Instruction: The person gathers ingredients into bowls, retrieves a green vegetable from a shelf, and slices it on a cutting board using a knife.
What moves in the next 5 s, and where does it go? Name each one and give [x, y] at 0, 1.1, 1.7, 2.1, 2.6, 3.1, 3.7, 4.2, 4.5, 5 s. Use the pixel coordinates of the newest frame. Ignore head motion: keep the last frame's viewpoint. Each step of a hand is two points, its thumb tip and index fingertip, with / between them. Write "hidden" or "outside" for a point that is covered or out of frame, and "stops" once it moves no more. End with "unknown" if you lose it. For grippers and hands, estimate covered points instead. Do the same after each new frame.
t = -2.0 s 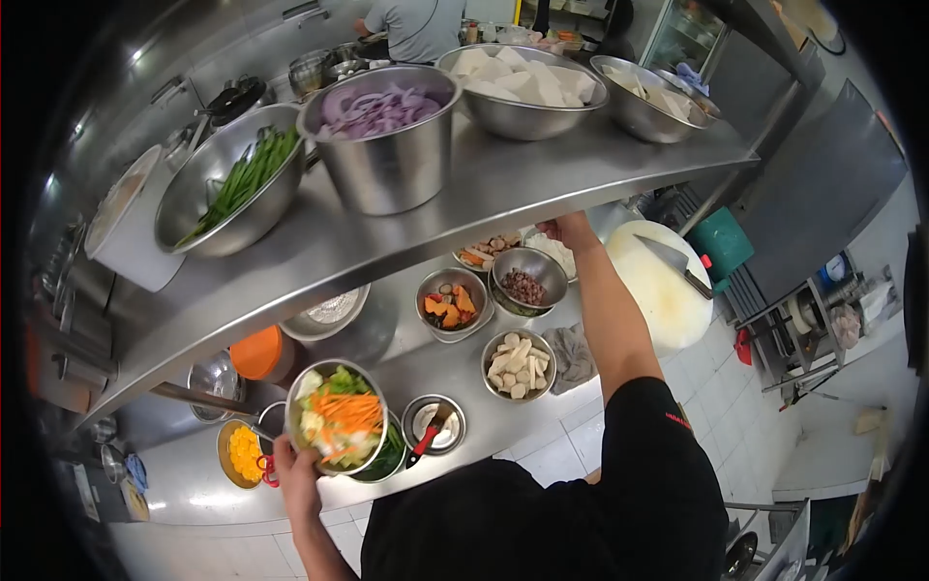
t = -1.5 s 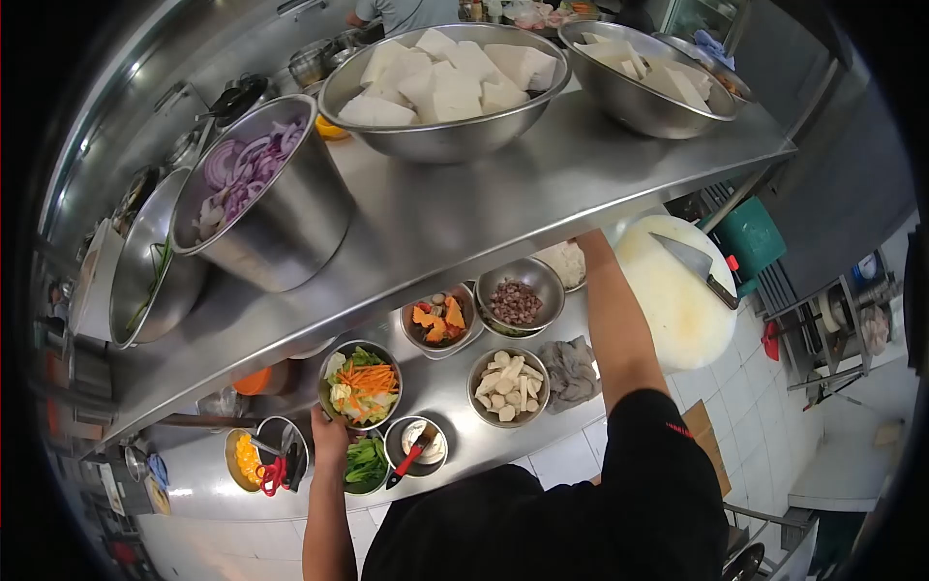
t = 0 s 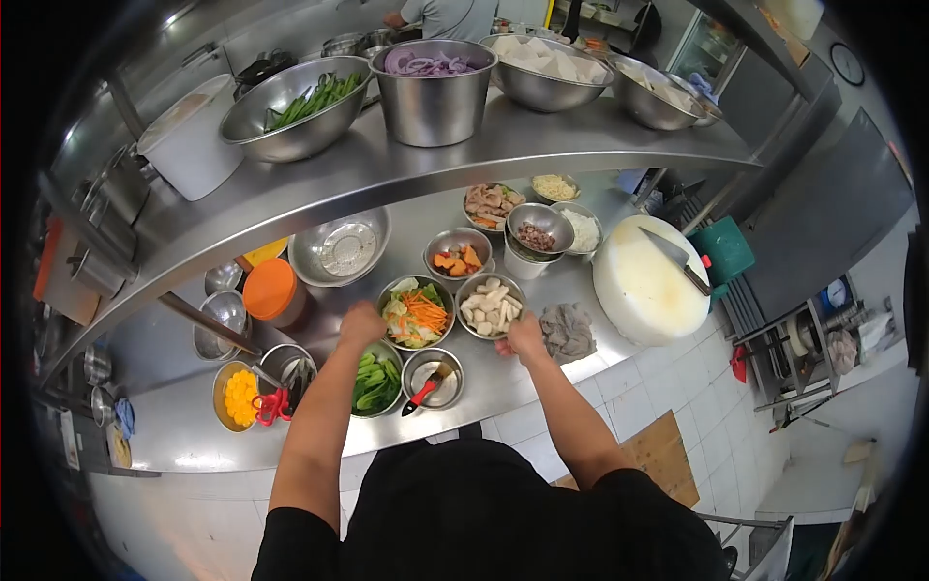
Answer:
steel bowl of mixed vegetables with carrot strips: [415, 312] [435, 306] stops
steel bowl of pale sliced pieces: [491, 306] [520, 303] stops
steel bowl of leafy greens: [373, 379] [361, 379] [350, 334] stops
small steel pot with red brush: [433, 379] [433, 379] [362, 409] [348, 408] stops
grey cloth: [566, 333] [566, 333] [566, 333] [484, 369] [428, 393] stops
left hand: [374, 319]/[369, 312] [356, 417]/[365, 428] [313, 402]/[340, 402] [358, 492]/[348, 476] [427, 486]/[430, 464] [441, 486]/[441, 479] [656, 449]/[659, 439] [710, 488]/[710, 485] [707, 536]/[710, 528] [677, 562]/[676, 552]
right hand: [512, 321]/[513, 318] [466, 372]/[479, 362] [379, 413]/[380, 407] [445, 404]/[453, 373] [480, 419]/[480, 401] [614, 563]/[613, 563] outside/[643, 580] outside unknown

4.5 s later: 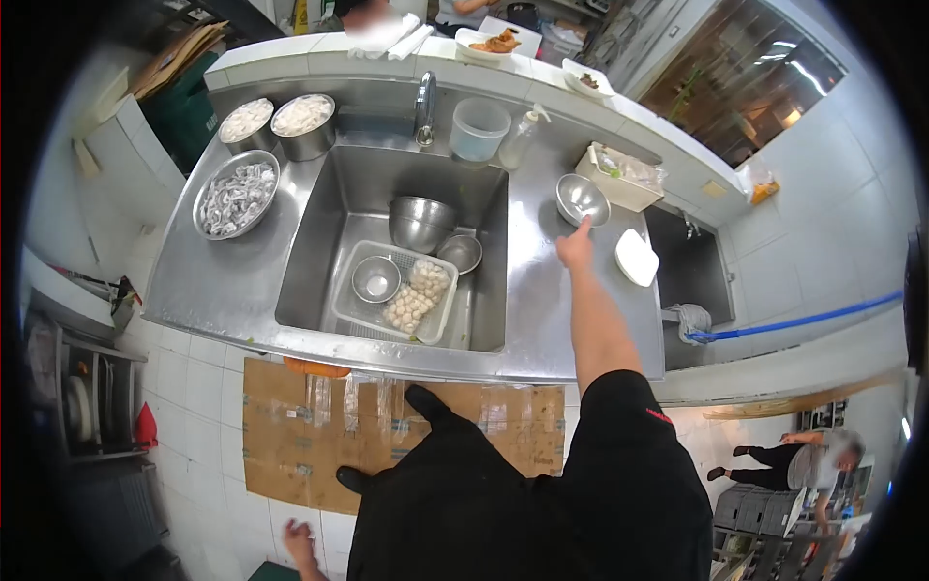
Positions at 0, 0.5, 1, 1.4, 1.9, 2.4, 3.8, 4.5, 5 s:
small round steel bowl: [582, 200] [454, 236] [262, 424] outside outside outside outside outside outside
left hand: [304, 524]/[292, 516] [368, 547]/[358, 544] outside outside outside outside outside stops
right hand: [564, 238]/[588, 215] [465, 278]/[470, 267] [308, 441]/[304, 452] outside outside outside outside outside outside

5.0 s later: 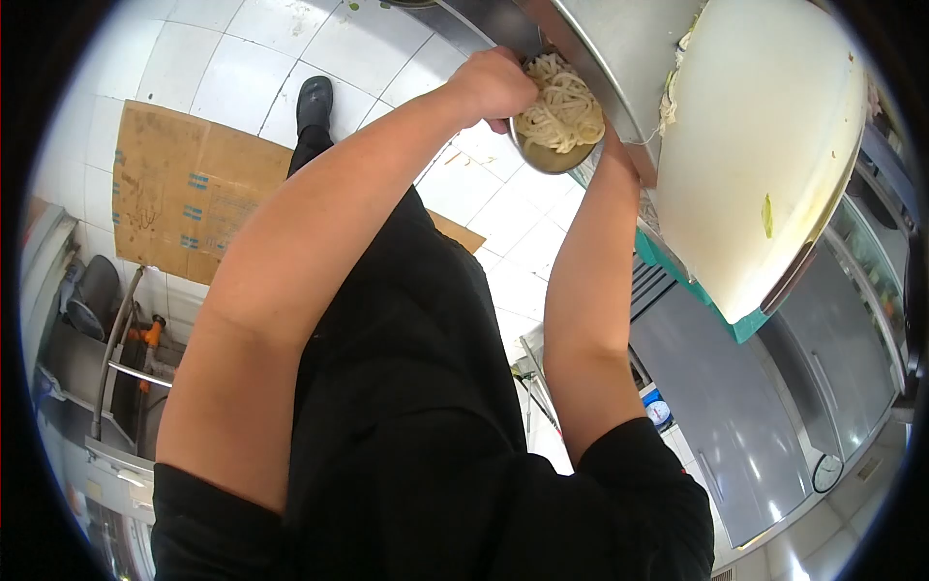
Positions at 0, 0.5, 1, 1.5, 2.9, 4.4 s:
small round steel bowl: [557, 113] [546, 103] [530, 94] [533, 100] [529, 125] hidden
left hand: [524, 89]/[519, 87] [517, 83]/[515, 72] [488, 90]/[497, 69] [496, 93]/[504, 68] [499, 97]/[509, 88] unknown
right hand: [625, 50]/[654, 43] [636, 88]/[635, 79] [658, 75]/[664, 69] [584, 110]/[596, 95] [652, 107]/[620, 79] unknown

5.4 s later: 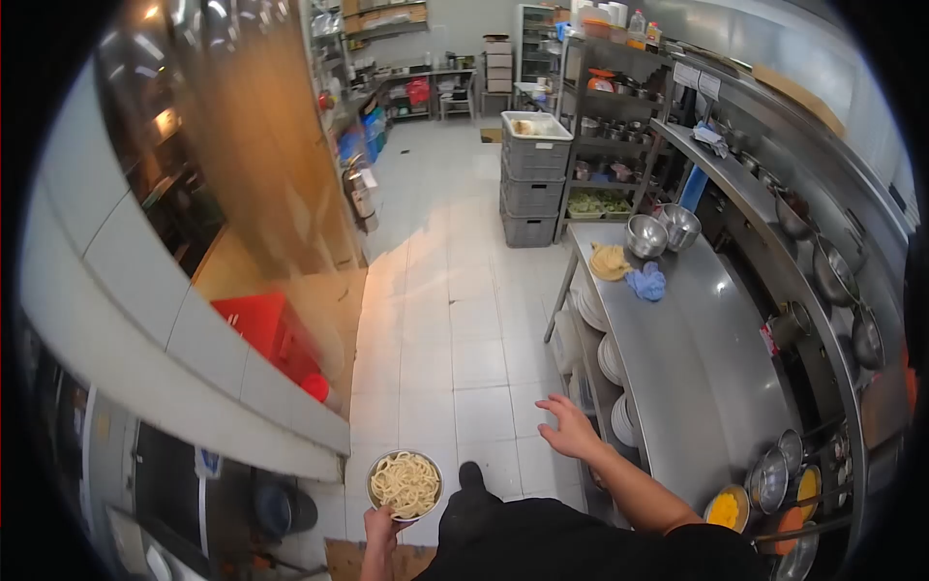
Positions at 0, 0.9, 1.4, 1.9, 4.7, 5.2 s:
small round steel bowl: [404, 485] [538, 187] [603, 90] [602, 63] hidden [605, 94]
yellow cloth: [610, 261] [596, 249] [600, 265] [601, 243] hidden [595, 244]
left hand: [393, 509]/[395, 498] [522, 188]/[526, 192] [594, 94]/[599, 94] [602, 62]/[601, 65] unknown
right hand: [542, 425]/[539, 401] [592, 239]/[598, 239] [593, 253]/[599, 254] [583, 227]/[603, 230] unknown

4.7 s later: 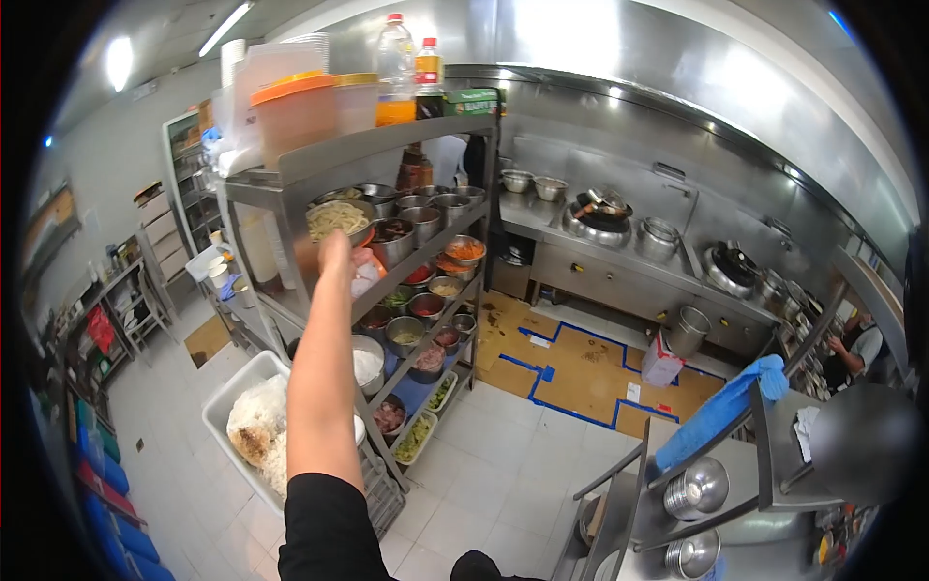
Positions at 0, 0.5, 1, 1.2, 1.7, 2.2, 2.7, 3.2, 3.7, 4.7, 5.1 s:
small round steel bowl: hidden [439, 364] outside outside hidden hidden hidden hidden hidden hidden hidden

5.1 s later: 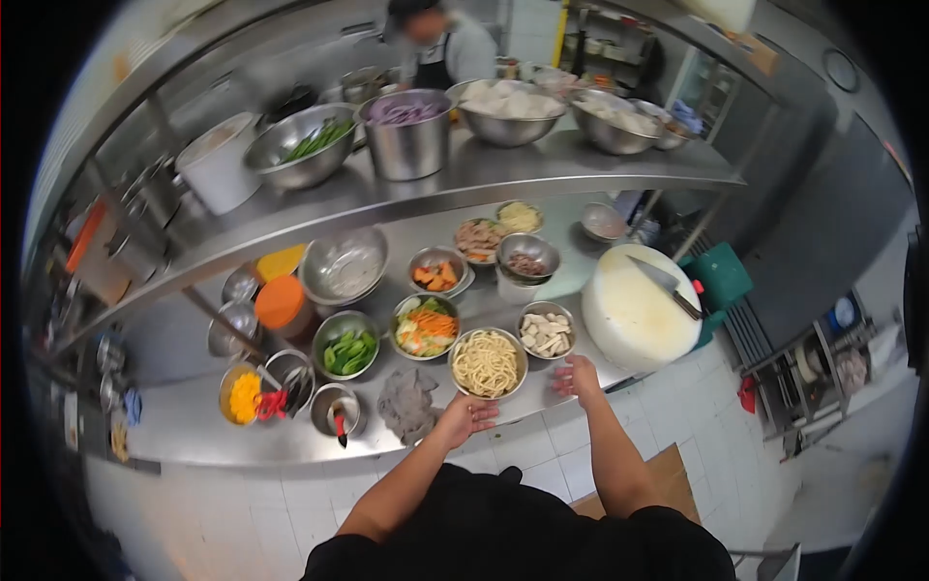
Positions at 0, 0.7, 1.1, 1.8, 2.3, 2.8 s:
left hand: [483, 401]/[483, 393] [692, 394]/[690, 379] [744, 272]/[744, 263] [703, 189]/[695, 187] [688, 193]/[681, 198] [671, 122]/[668, 109]
right hand: [574, 357]/[566, 360] [677, 384]/[685, 354] [717, 415]/[712, 407] [770, 417]/[768, 421] [769, 254]/[766, 253] [742, 255]/[741, 258]

